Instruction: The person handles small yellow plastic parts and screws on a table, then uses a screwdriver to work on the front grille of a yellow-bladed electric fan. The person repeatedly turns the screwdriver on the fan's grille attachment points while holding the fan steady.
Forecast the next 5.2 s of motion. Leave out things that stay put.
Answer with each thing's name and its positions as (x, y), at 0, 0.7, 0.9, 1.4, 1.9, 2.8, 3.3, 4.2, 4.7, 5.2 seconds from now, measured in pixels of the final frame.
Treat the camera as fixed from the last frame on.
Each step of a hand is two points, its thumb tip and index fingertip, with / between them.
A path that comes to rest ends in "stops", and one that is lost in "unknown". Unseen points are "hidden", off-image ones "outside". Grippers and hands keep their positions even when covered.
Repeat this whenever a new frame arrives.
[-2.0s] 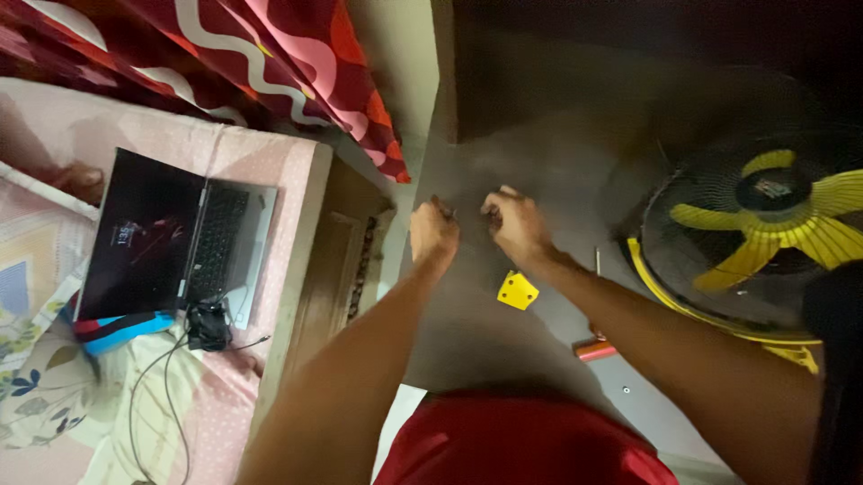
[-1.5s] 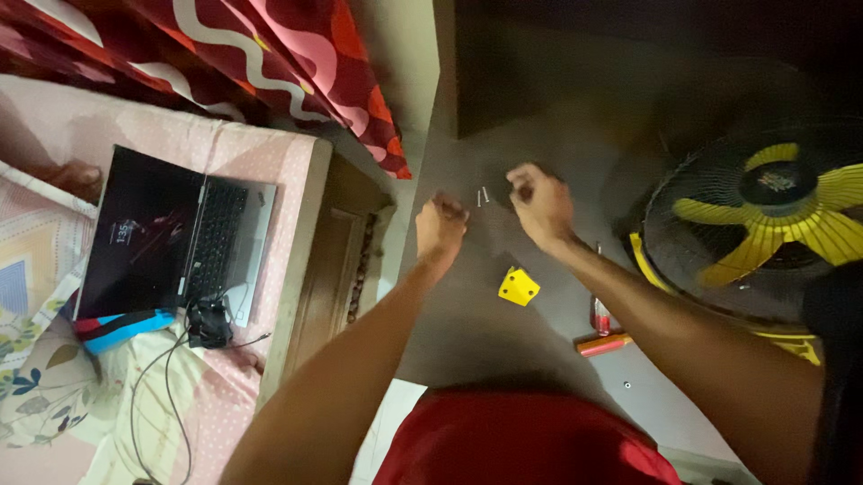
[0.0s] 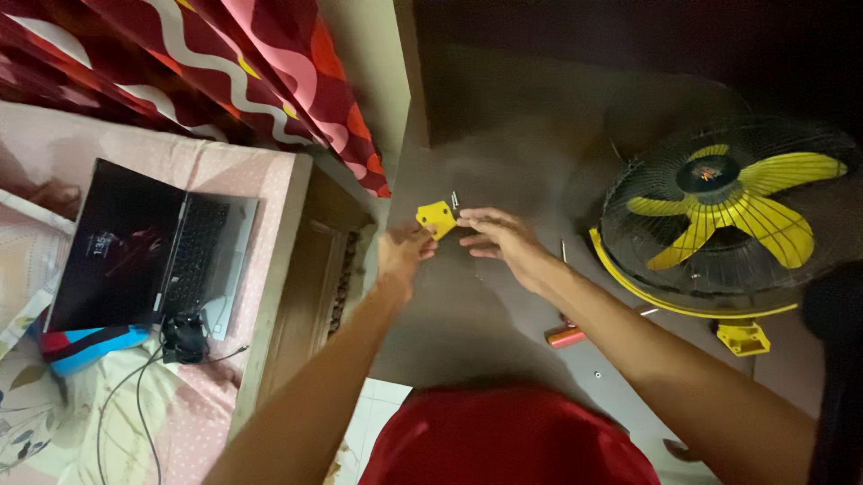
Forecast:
flat yellow plastic cover: (436, 218) (454, 210) stops
small metal nut: (597, 375) (597, 375) (597, 375) (597, 375) (621, 361) (541, 262) hidden hidden (468, 193) (468, 193)
left hand: (429, 234)/(430, 233) (429, 242)/(429, 246) (464, 274)/(465, 269) (547, 325)/(539, 328) (549, 323)/(540, 327) (529, 260)/(530, 262) (454, 180)/(452, 179) (445, 181)/(441, 178) (431, 201)/(432, 196) (505, 280)/(505, 273)
right hand: (475, 221)/(464, 217) (539, 287)/(539, 287) (600, 316)/(604, 320) (637, 379)/(659, 359) (614, 360)/(623, 359) (544, 260)/(535, 259) (534, 277)/(527, 273) (531, 283)/(523, 276) (534, 281)/(527, 275) (607, 287)/(603, 286)

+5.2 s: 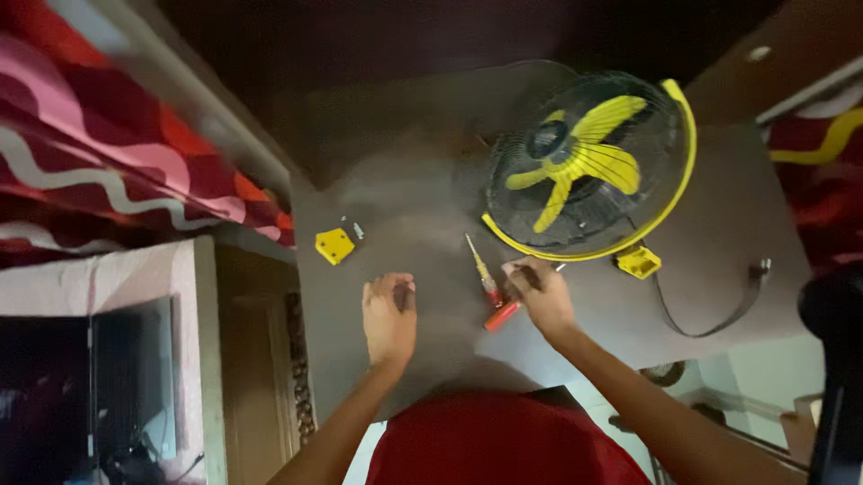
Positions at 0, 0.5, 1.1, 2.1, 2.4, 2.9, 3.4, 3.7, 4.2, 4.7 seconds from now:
yellow plastic switch housing: (638, 261) (633, 265) (546, 322) (343, 179) (340, 178) (365, 170) (378, 166) (366, 172) (374, 198) (363, 203)
black control knob: hidden hidden hidden hidden hidden (370, 146) (375, 152) (379, 158) (389, 171) (375, 173)
left hand: (410, 289)/(409, 282) (490, 314)/(490, 307) (532, 307)/(514, 300) (361, 187)/(328, 172) (358, 187)/(326, 174) (344, 163)/(377, 158) (403, 179)/(364, 140) (397, 188)/(345, 134) (342, 184)/(385, 197) (335, 184)/(366, 199)
right hand: (507, 269)/(507, 269) (628, 274)/(658, 249) (553, 331)/(559, 316) (462, 309)/(464, 303) (461, 309)/(463, 303) (460, 304)/(462, 299) (412, 142)/(388, 139) (400, 142)/(368, 141) (394, 162)/(378, 154) (365, 196)/(366, 162)

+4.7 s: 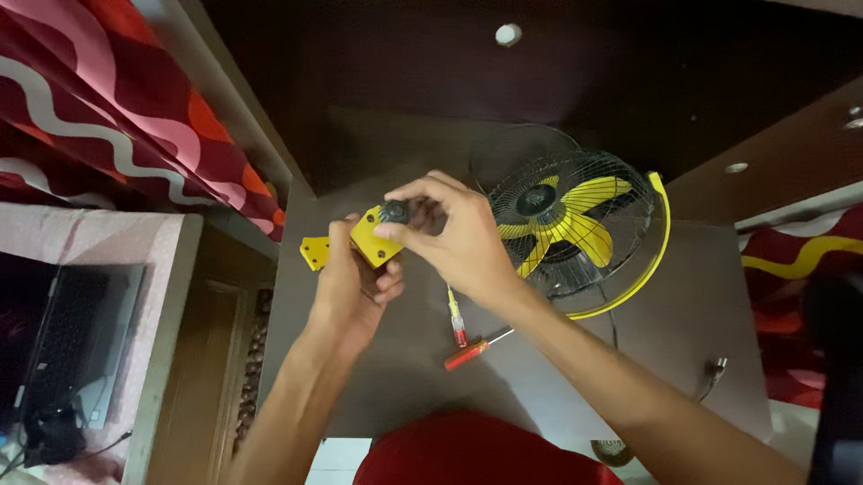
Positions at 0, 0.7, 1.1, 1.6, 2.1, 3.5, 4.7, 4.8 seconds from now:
yellow plastic switch housing: (376, 237) (366, 234) (374, 225) (390, 216) (396, 228) (392, 238) (341, 208) (343, 205)
black control knob: (394, 213) (382, 220) (400, 207) (416, 205) (426, 226) (411, 229) stops
left hand: (353, 216)/(379, 234) (346, 203)/(375, 238) (365, 199)/(380, 219) (415, 230)/(381, 201) (426, 252)/(388, 206) (414, 266)/(387, 220) (334, 216)/(331, 209) (335, 210)/(334, 201)
right hand: (381, 233)/(387, 202) (394, 248)/(371, 175) (396, 226)/(398, 200) (432, 186)/(419, 210) (444, 200)/(423, 219) (431, 229)/(421, 207) (424, 243)/(418, 218) (424, 241)/(418, 215)

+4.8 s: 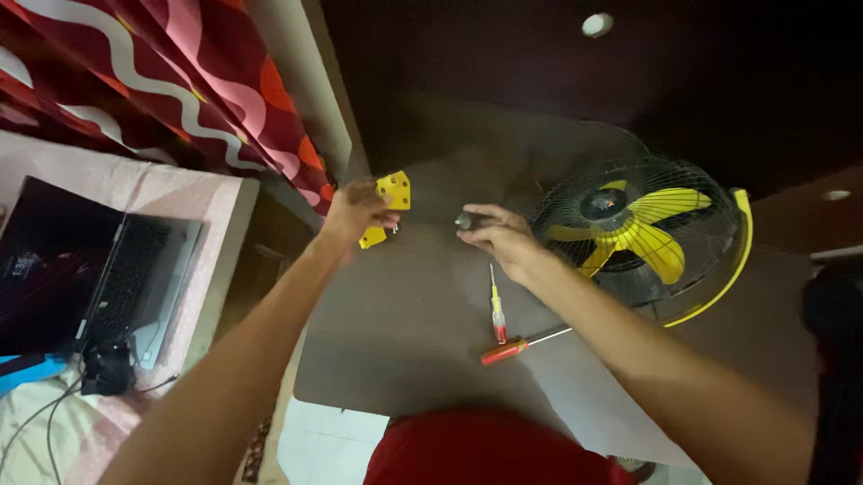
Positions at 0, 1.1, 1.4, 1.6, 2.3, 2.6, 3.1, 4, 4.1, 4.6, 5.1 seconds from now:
black control knob: (465, 221) (444, 205) (441, 206) (434, 203) (421, 196) stops
yellow tester screwdriver with red cap: (496, 309) (496, 309) (496, 309) (496, 309) (496, 309) (496, 309) (496, 309) (484, 303) (481, 302) (474, 316) (536, 365)
left hand: (384, 195)/(382, 185) (375, 208)/(377, 202) (396, 228)/(395, 214) (408, 228)/(402, 210) (410, 233)/(401, 213) (416, 251)/(417, 236) (473, 298)/(479, 291) (482, 344)/(478, 321) (479, 343)/(474, 322) (471, 352)/(461, 329) (513, 361)/(504, 341)
right hand: (469, 236)/(465, 209) (446, 222)/(449, 196) (439, 219)/(443, 197) (439, 216)/(442, 197) (444, 209)/(441, 200) (457, 237)/(452, 228) (579, 309)/(571, 313) (751, 252)/(746, 259) (759, 246)/(751, 257) (654, 232)/(708, 243) (651, 226)/(714, 242)

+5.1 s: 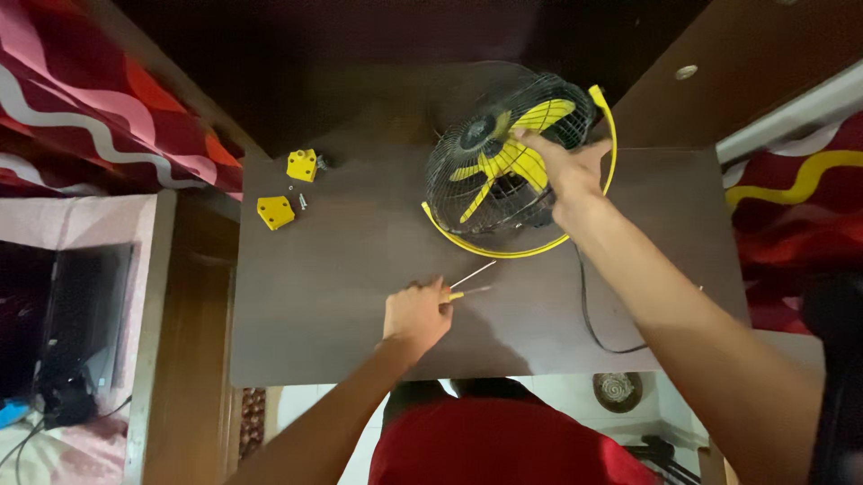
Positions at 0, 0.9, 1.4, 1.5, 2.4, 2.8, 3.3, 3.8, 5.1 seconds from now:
yellow tester screwdriver with red cap: (454, 296) (367, 279) (365, 234) (368, 227) (447, 172) (441, 183) (437, 179) (442, 163) (447, 158)
red-handled screwdriver: (452, 286) (363, 268) (363, 231) (371, 224) (345, 238) stops
yellow-bladed electric fan: (511, 158) (522, 215) (522, 216) (525, 217) (532, 228) (526, 232) stops
left hand: (444, 301)/(435, 285) (351, 287)/(351, 282) (359, 244)/(344, 223) (375, 236)/(350, 221) (452, 189)/(442, 189) (445, 204)/(436, 202) (441, 197)/(434, 194) (439, 187)/(437, 183) (447, 178)/(439, 180)
right hand: (518, 133)/(596, 139) (557, 198)/(556, 146) (547, 177)/(560, 125) (542, 145)/(561, 106) (513, 149)/(493, 145) (489, 146)/(477, 155) (490, 147)/(478, 146) (490, 152)/(472, 150) (487, 153)/(472, 152)

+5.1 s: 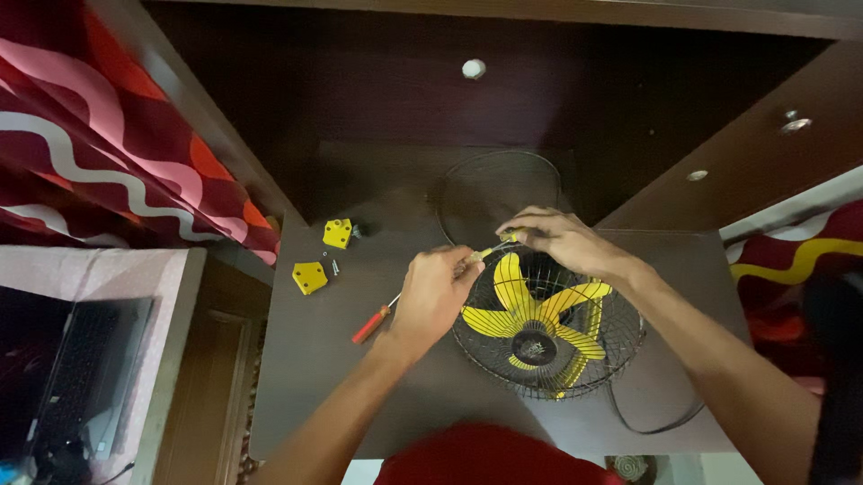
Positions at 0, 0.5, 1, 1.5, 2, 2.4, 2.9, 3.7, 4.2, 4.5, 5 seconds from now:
right hand: (515, 238)/(499, 234) (514, 240)/(500, 235) (516, 242)/(499, 235) (514, 238)/(499, 237) (516, 243)/(499, 236) (511, 244)/(497, 235) (509, 243)/(499, 237) (506, 241)/(498, 237) (506, 242)/(497, 235) (508, 243)/(499, 237) (502, 256)/(496, 232)

